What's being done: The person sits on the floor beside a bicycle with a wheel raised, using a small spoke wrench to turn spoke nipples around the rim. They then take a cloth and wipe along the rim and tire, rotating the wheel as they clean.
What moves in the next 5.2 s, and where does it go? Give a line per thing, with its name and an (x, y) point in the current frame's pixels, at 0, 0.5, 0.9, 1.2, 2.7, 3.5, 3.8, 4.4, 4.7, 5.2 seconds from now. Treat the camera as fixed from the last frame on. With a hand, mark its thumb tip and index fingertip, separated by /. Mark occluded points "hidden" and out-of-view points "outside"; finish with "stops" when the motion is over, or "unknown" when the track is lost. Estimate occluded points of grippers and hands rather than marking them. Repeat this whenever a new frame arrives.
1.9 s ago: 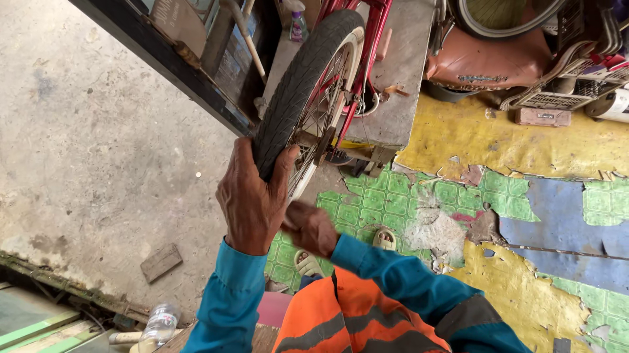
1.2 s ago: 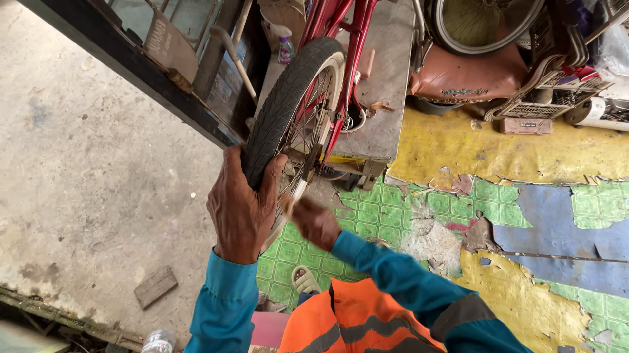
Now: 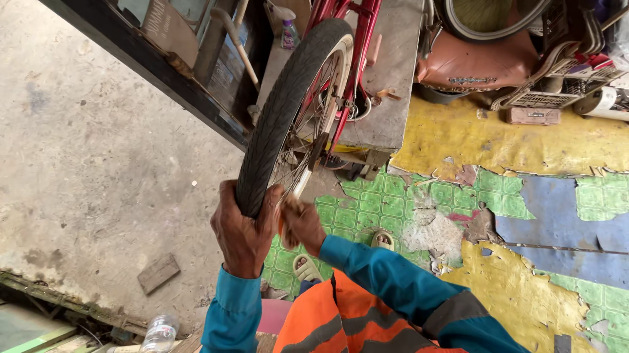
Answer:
tan and orange cloth: (287, 222) (285, 220) (290, 193) (292, 180) (289, 212) (286, 207) (285, 205) (297, 197) (277, 237) (279, 210)
left hand: (278, 188)/(251, 192) (286, 170)/(254, 178) (273, 203)/(238, 183) (268, 196)/(244, 186) (278, 177)/(250, 168) (281, 171)/(253, 165) (281, 170)/(254, 165) (283, 157)/(257, 154) (293, 128)/(264, 125) (267, 208)/(230, 200)
right hand: (284, 210)/(282, 215) (279, 205)/(278, 216) (285, 203)/(284, 200) (287, 204)/(283, 197) (287, 208)/(283, 202) (290, 221)/(279, 212) (293, 214)/(289, 207) (305, 177)/(297, 179) (271, 215)/(270, 212) (279, 210)/(271, 208)

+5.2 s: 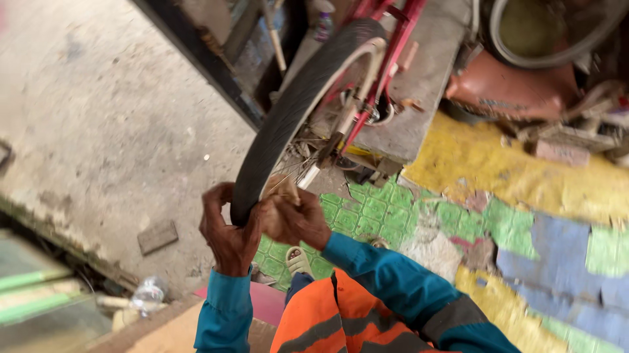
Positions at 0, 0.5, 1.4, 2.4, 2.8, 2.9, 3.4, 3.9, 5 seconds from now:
bicycle wheel with black tire and white rim: (308, 122) (311, 114) (317, 110) (310, 118) stops
tan and orange cloth: (279, 201) (295, 181) hidden (275, 218) (319, 197) (313, 193) (300, 197) (282, 199) (306, 186)
left hand: (266, 197)/(231, 182) (271, 179)/(247, 185) (291, 146)/(258, 155) (253, 197)/(247, 188) (263, 202)/(248, 194) (264, 200)/(251, 197) (269, 184)/(252, 191) (241, 199)/(249, 191) (245, 181)/(247, 184)
right hand: (280, 201)/(272, 197) (295, 191)/(292, 186) (285, 215)/(282, 213) (284, 218)/(275, 208) (316, 183)/(315, 183) (316, 172)/(314, 168) (300, 173)/(300, 170) (290, 211)/(284, 205) (299, 194)/(305, 185)

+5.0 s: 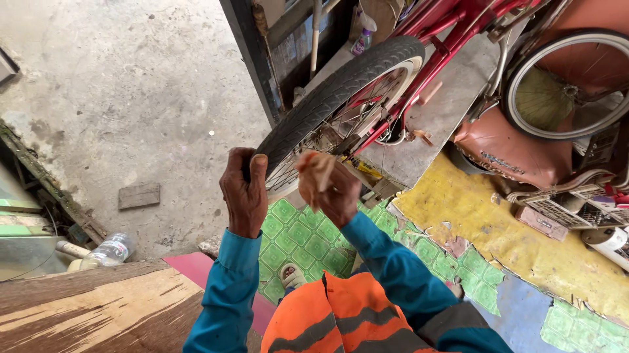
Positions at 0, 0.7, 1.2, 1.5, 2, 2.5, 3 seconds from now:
tan and orange cloth: (313, 175) (316, 153) (291, 167) (286, 172) (305, 159) (299, 167) (289, 171)
left hand: (259, 154)/(257, 158) (271, 143)/(266, 152) (252, 172)/(257, 171) (259, 162)/(260, 164) (261, 159)/(263, 165) (263, 156)/(263, 164) (264, 153)/(265, 160)
right hand: (305, 181)/(313, 173) (313, 167)/(314, 152) (293, 191)/(289, 170) (294, 193)/(285, 179) (305, 168)/(301, 166) (300, 168)/(303, 177) (289, 194)/(282, 177)

